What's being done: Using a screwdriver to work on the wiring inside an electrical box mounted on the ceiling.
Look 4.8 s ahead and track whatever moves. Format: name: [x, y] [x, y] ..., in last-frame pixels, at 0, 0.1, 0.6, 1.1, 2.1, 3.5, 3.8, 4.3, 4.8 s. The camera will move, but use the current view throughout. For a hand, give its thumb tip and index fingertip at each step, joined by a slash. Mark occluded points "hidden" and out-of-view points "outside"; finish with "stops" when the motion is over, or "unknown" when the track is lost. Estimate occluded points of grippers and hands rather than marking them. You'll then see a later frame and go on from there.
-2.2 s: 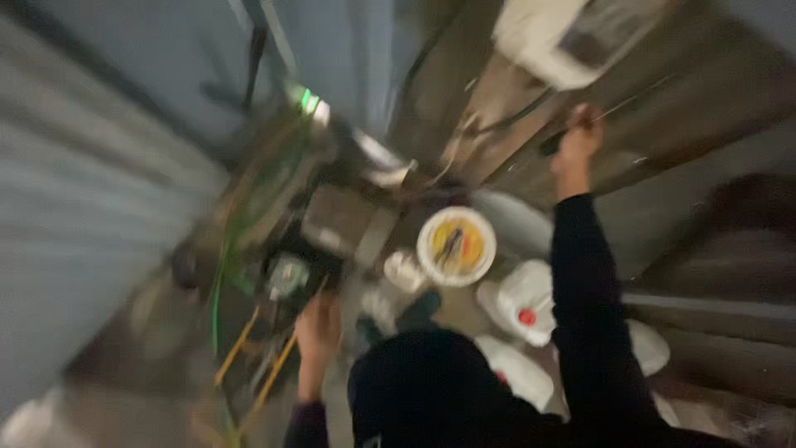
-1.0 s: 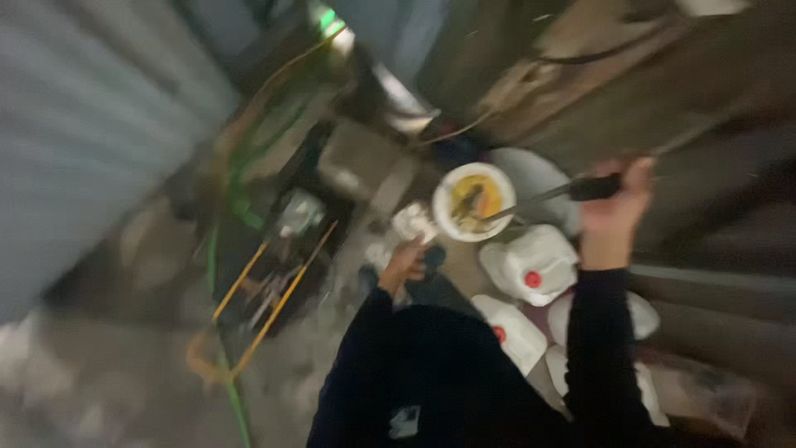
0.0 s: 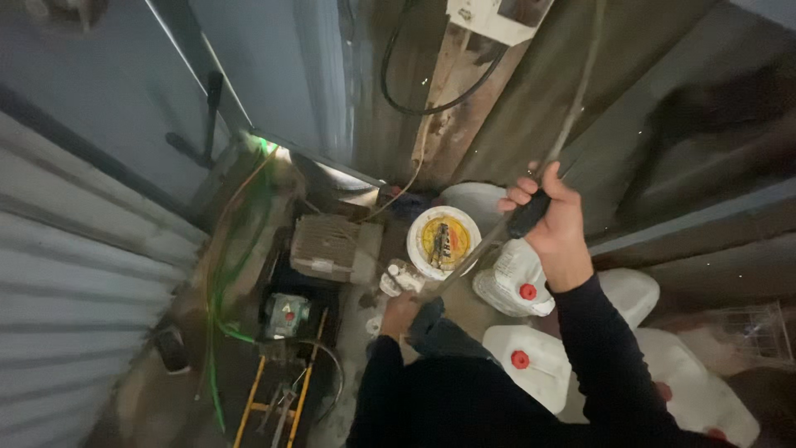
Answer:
black-handled screwdriver: [536, 205] [541, 205] [607, 194] [601, 173] [539, 175] [557, 294] [546, 272] [530, 275] [532, 319]
grey cable with stripped end: [498, 233] [502, 231] [506, 236] [524, 224] [420, 244] [389, 188] [421, 180] [461, 156] [435, 178]
left hand: [426, 300]/[421, 300] [401, 289]/[405, 292] [292, 229]/[295, 234] [219, 282]/[210, 272] [141, 366]/[179, 368] [328, 203]/[342, 209] [356, 178]/[370, 189] [394, 173]/[400, 190] [373, 196]/[377, 208]
right hand: [555, 167]/[536, 173] [561, 165]/[539, 169] [612, 159]/[610, 175] [595, 150]/[592, 163] [540, 144]/[537, 157] [539, 278]/[537, 282] [524, 271]/[527, 272] [520, 284]/[516, 293] [515, 318]/[513, 324]

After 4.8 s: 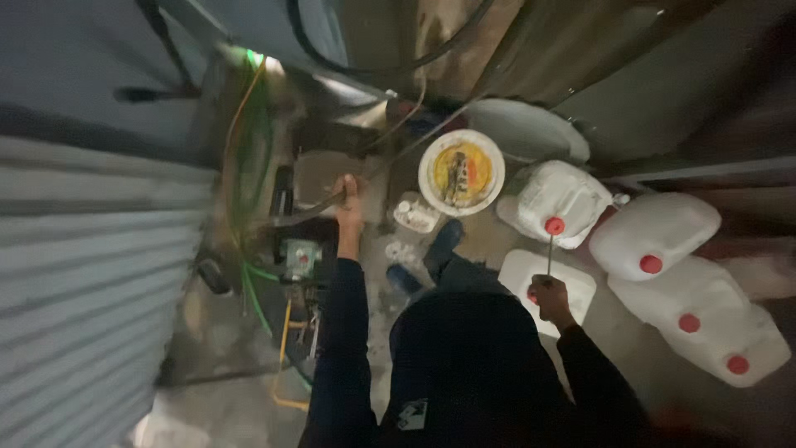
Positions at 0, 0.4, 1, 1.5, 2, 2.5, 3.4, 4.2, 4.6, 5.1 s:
black-handled screwdriver: [549, 280] [541, 284] [476, 222] [552, 216] [554, 222] [569, 195] [562, 204] [541, 229] [529, 246] [524, 250]
grey cable with stripped end: [429, 134] [400, 187] [443, 185] [471, 168] [511, 127] [535, 90] [521, 101] [508, 107] [501, 104] [496, 108]
left hand: [349, 168]/[358, 180] [370, 244]/[366, 225] [452, 227]/[449, 228] [441, 96]/[422, 64] [447, 4]/[437, 23] outside outside/[445, 17] [443, 0]/[449, 19] [442, 8]/[449, 24] [436, 8]/[443, 24]
right hand: [529, 279]/[527, 282] [524, 270]/[525, 269] [462, 226]/[468, 238] [553, 197]/[540, 209] [557, 208]/[546, 219] [570, 181]/[548, 187] [559, 185]/[546, 194] [541, 212]/[537, 227] [533, 229]/[517, 246] [529, 235]/[511, 225]

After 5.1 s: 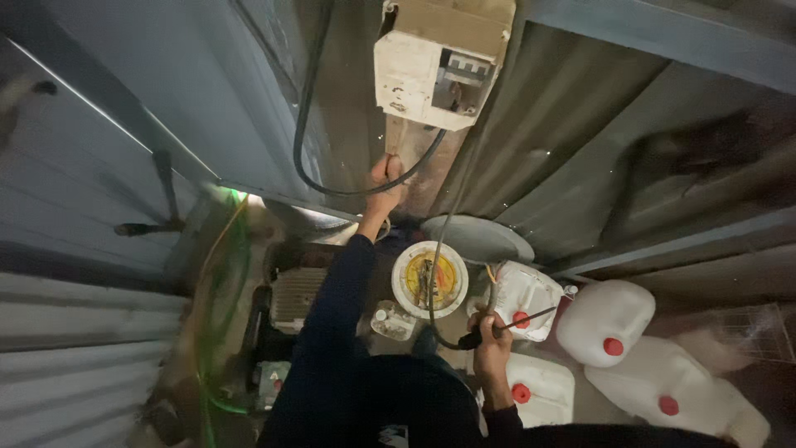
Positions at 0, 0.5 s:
black-handled screwdriver: [490, 333] [466, 337]
grey cable with stripped end: [448, 221] [425, 237]
right hand: [491, 320]/[476, 313] [469, 323]/[457, 317]

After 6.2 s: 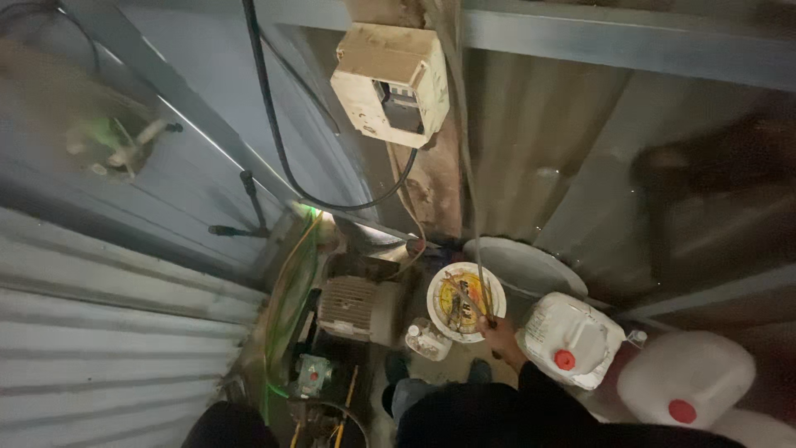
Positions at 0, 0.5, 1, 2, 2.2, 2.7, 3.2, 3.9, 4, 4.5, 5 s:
black-handled screwdriver: [500, 333] [499, 313] [505, 310] [507, 316] [508, 314] [509, 314] [508, 312] [507, 315] [508, 316] [511, 324] [504, 273]
grey cable with stripped end: [475, 230] [474, 198] [477, 199] [474, 217] [473, 217] [467, 217] [462, 215] [461, 218] [461, 219] [460, 215] [444, 181]
right hand: [475, 312]/[478, 333] [487, 323]/[491, 332] [488, 312]/[494, 330] [489, 316]/[493, 334] [491, 315]/[497, 323] [494, 313]/[497, 324] [493, 312]/[499, 329] [489, 314]/[493, 329] [490, 314]/[492, 329] [491, 314]/[492, 325] [497, 261]/[499, 257]

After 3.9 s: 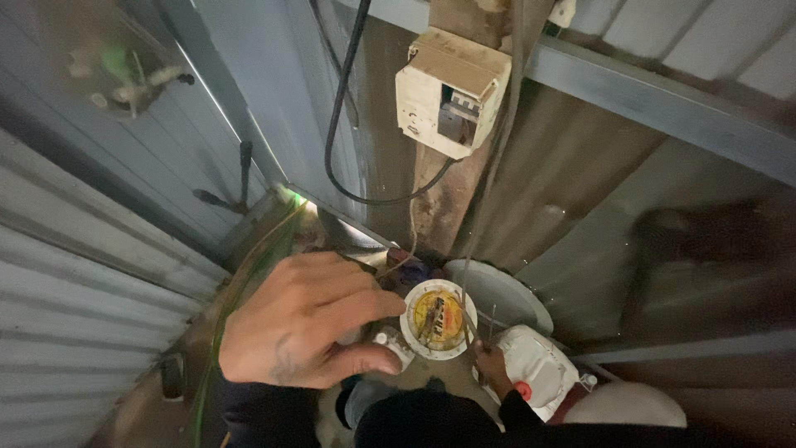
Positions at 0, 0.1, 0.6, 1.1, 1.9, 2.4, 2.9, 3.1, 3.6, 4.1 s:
black-handled screwdriver: [489, 341] [489, 341] [489, 350] [498, 300] [375, 138] [381, 130] [382, 122] [376, 121] stops
grey cable with stripped end: [473, 239] [472, 239] [471, 237] [483, 217] stops
left hand: [399, 376]/[400, 312] [400, 367]/[403, 305] [398, 263]/[396, 231] [415, 286]/[419, 252] [370, 162]/[366, 135] [373, 147]/[373, 124] [380, 146]/[374, 119] [373, 134]/[371, 119] [365, 126]/[358, 122] [367, 132]/[359, 135]
right hand: [472, 336]/[472, 352] [473, 337]/[471, 352] [473, 337]/[469, 348] [495, 287]/[496, 283] [382, 126]/[368, 120] [391, 118]/[375, 113] [390, 111]/[371, 104] [387, 115]/[371, 112] [375, 100]/[366, 116] [395, 104]/[369, 112]

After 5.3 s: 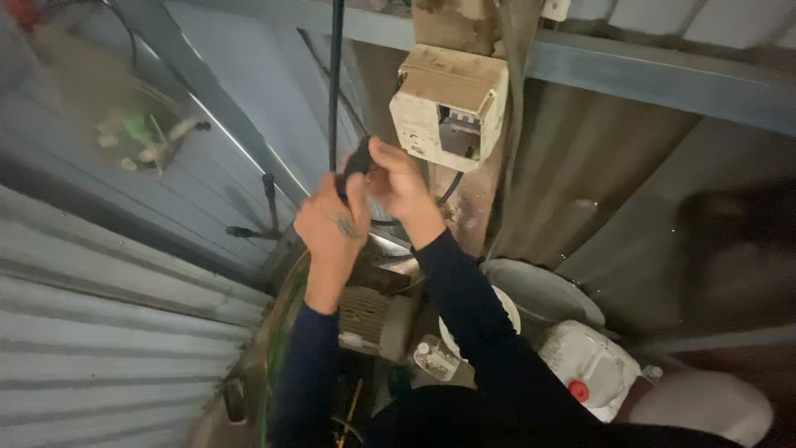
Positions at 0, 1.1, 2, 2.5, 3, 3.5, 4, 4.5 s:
black-handled screwdriver: [358, 162] [444, 242] [445, 245] [443, 246] [443, 239] [439, 234] [437, 244] [446, 241]
left hand: [367, 184]/[343, 189] [452, 269]/[433, 259] [449, 271]/[433, 263] [449, 272]/[433, 263] [438, 265]/[428, 253] [441, 260]/[426, 259] [449, 261]/[432, 265] [425, 251]/[443, 244]
right hand: [366, 140]/[352, 148] [452, 227]/[435, 233] [451, 230]/[437, 235] [450, 229]/[436, 234] [454, 230]/[434, 221] [451, 229]/[430, 219] [446, 224]/[442, 238] [452, 226]/[433, 229]

